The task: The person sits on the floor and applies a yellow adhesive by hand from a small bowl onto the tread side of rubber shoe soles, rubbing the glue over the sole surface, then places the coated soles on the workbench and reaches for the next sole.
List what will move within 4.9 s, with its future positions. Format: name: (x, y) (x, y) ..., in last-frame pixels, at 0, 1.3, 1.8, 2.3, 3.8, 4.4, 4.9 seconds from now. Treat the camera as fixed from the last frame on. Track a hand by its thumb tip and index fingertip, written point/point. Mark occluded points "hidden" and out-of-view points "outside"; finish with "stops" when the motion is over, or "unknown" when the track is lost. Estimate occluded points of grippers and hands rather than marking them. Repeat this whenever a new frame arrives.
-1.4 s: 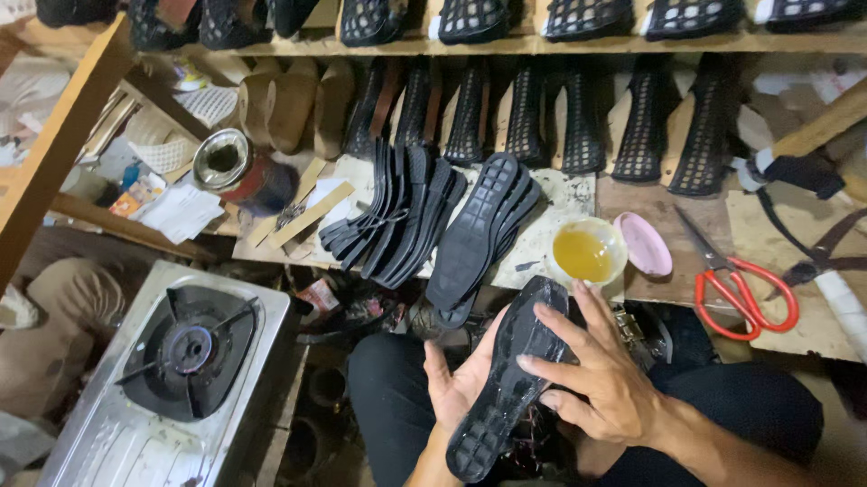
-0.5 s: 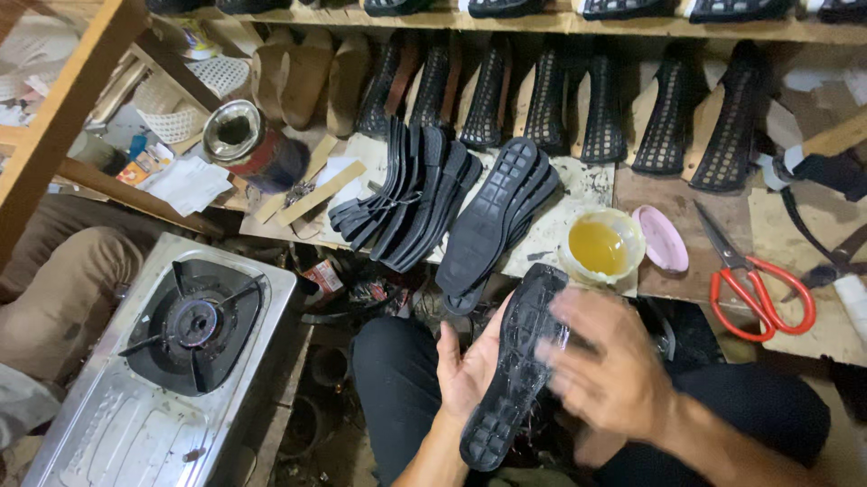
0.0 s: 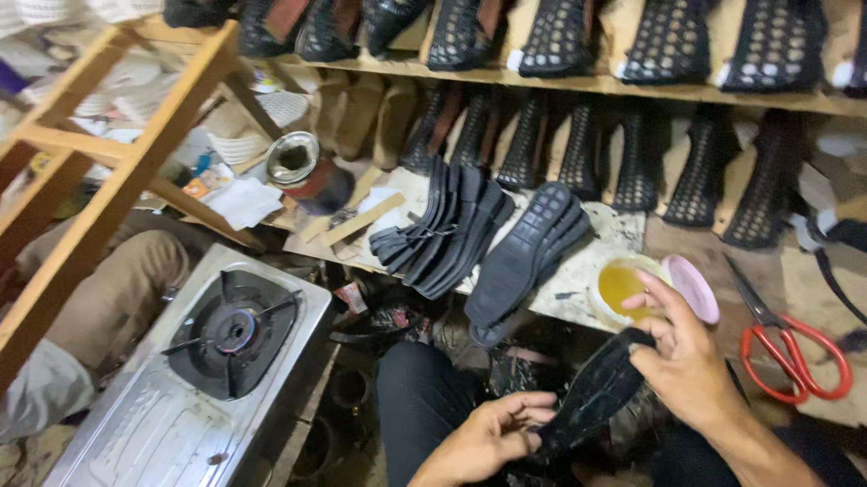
black rubber shoe sole: (593, 392) outside outside (256, 24) stops
black rubber shoe sole: (519, 254) (519, 254) (519, 254) (535, 254) (533, 449) (562, 447) (564, 391)
left hand: (536, 442)/(555, 402) outside outside (529, 307)/(503, 258) (530, 412)/(544, 397) (562, 415)/(580, 397) (562, 405)/(570, 380)

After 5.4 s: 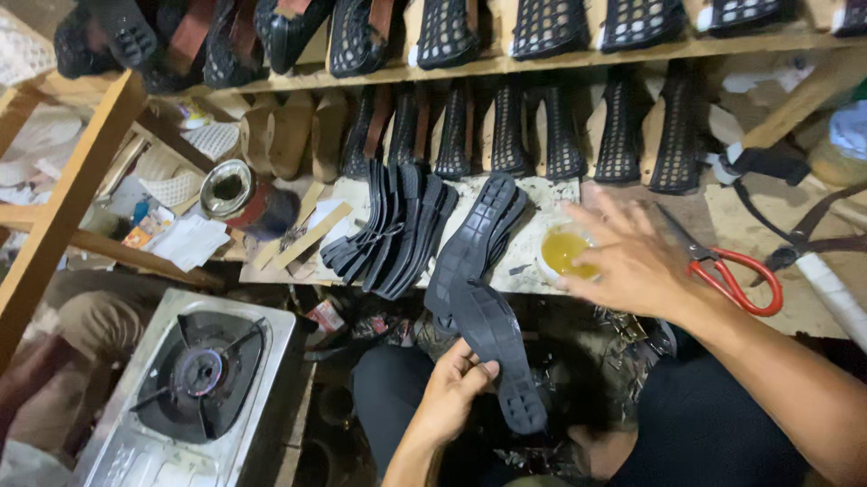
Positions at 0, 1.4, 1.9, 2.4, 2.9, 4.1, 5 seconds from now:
black rubber shoe sole: (497, 352) (498, 348) (460, 329) (497, 340) (468, 303) (527, 369) (522, 377)
left hand: (498, 368)/(505, 342) (493, 362)/(499, 315) (459, 334)/(470, 307) (482, 351)/(493, 315) (468, 317)/(469, 280) (528, 387)/(531, 346) (518, 384)/(527, 319)
right hand: (567, 296)/(580, 272) (553, 339)/(514, 316) (566, 334)/(542, 324) (547, 344)/(516, 329) (560, 347)/(523, 333) (541, 299)/(544, 264) (573, 336)/(533, 313)

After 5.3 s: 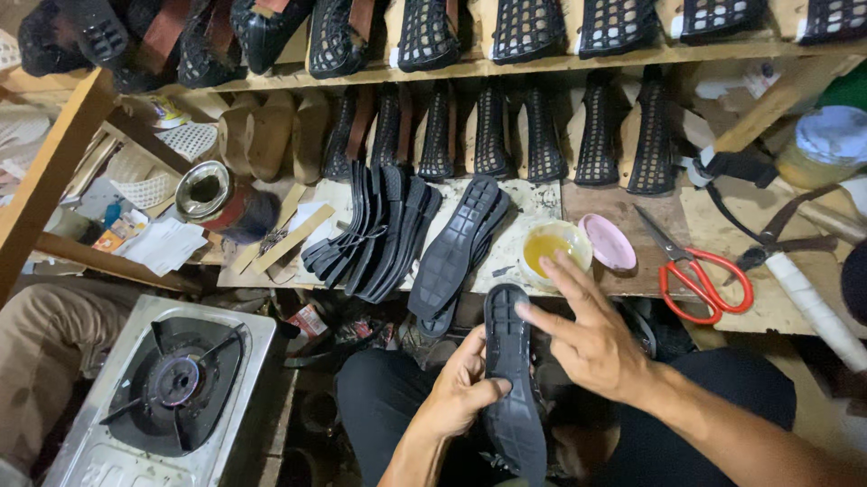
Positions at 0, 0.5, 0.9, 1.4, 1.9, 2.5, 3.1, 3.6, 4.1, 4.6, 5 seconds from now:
black rubber shoe sole: (511, 379) (517, 370) (511, 365) (487, 355) (481, 365) (507, 361) (505, 351) (494, 327) (475, 306) (501, 330) (484, 395)
left hand: (506, 389)/(512, 328) (512, 385)/(515, 323) (505, 381)/(510, 318) (487, 355)/(489, 325) (489, 383)/(489, 335) (507, 403)/(518, 336) (503, 388)/(511, 330) (500, 362)/(501, 307) (495, 337)/(485, 289) (511, 398)/(507, 338) (431, 353)/(507, 335)
right hand: (561, 337)/(521, 316) (554, 317)/(519, 298) (552, 323)/(510, 312) (548, 325)/(529, 327) (550, 293)/(558, 264) (555, 350)/(513, 335) (550, 351)/(517, 338) (551, 360)/(515, 354) (547, 366)/(510, 364) (544, 356)/(539, 282) (537, 344)/(509, 296)

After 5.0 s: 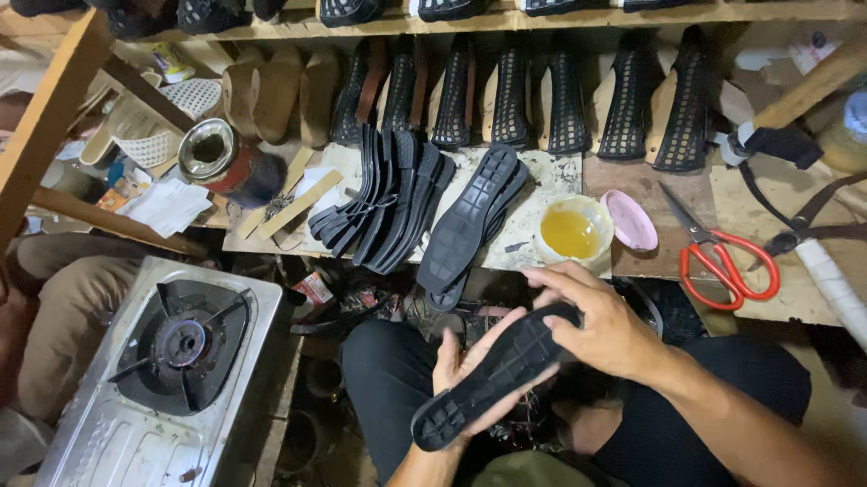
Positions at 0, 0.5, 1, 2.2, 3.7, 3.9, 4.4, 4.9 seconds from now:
black rubber shoe sole: (496, 375) (480, 369) (486, 374) (477, 358) (449, 299) (445, 281) (398, 193) outside
left hand: (443, 329)/(522, 315) (397, 334)/(495, 302) (409, 333)/(505, 300) (394, 323)/(486, 284) (367, 286)/(381, 230) (355, 292)/(364, 228) (323, 306)/(326, 271) (328, 274)/(320, 241)
right hand: (554, 325)/(528, 274) (570, 355)/(535, 320) (536, 361)/(521, 336) (537, 328)/(524, 294) (475, 393)/(482, 317) (471, 372)/(484, 295) (404, 205)/(400, 94) outside

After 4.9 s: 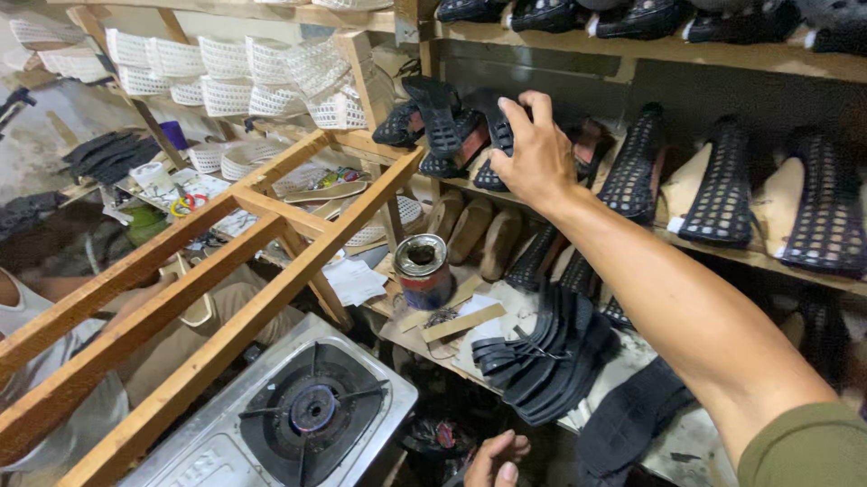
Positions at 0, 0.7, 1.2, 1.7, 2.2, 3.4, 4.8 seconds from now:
black rubber shoe sole: (497, 122) (482, 161) stops
black rubber shoe sole: (633, 413) (633, 413) (633, 413) (639, 416) (653, 433) outside outside
left hand: (521, 434)/(516, 395) (520, 440)/(516, 405) (510, 456)/(520, 439) (541, 466)/(535, 475) outside outside outside
right hand: (488, 149)/(500, 90) (513, 229)/(508, 180) (596, 434)/(571, 381) (612, 486)/(598, 434) (720, 465)/(717, 421) outside outside

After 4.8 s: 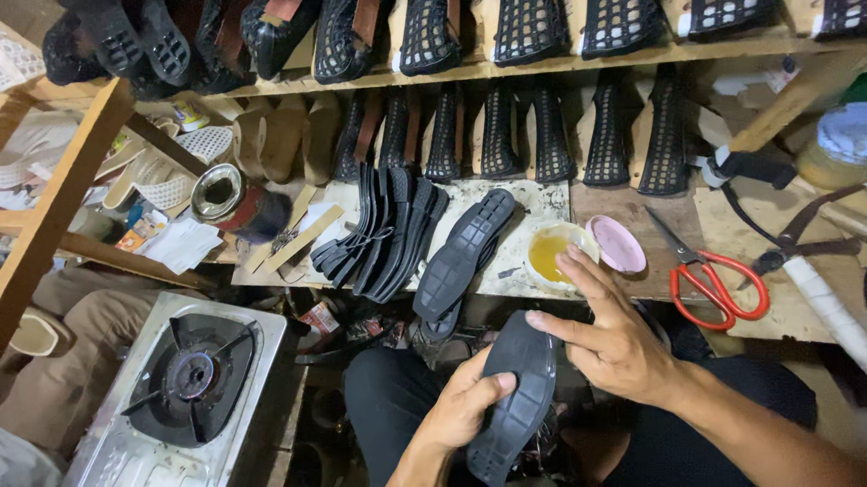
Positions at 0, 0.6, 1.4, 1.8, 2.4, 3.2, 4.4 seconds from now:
black rubber shoe sole: (515, 396) (495, 365) (498, 369) (509, 389) (508, 399) (468, 347) (497, 347)
left hand: (507, 379)/(527, 346) (483, 340)/(495, 311) (485, 341)/(501, 312) (501, 373)/(518, 334) (500, 384)/(520, 342) (448, 321)/(455, 293) (484, 377)/(501, 324)
right hand: (572, 339)/(532, 322) (546, 372)/(511, 355) (536, 351)/(506, 341) (562, 324)/(513, 307) (559, 329)/(517, 315) (518, 402)/(504, 357) (545, 370)/(505, 360)

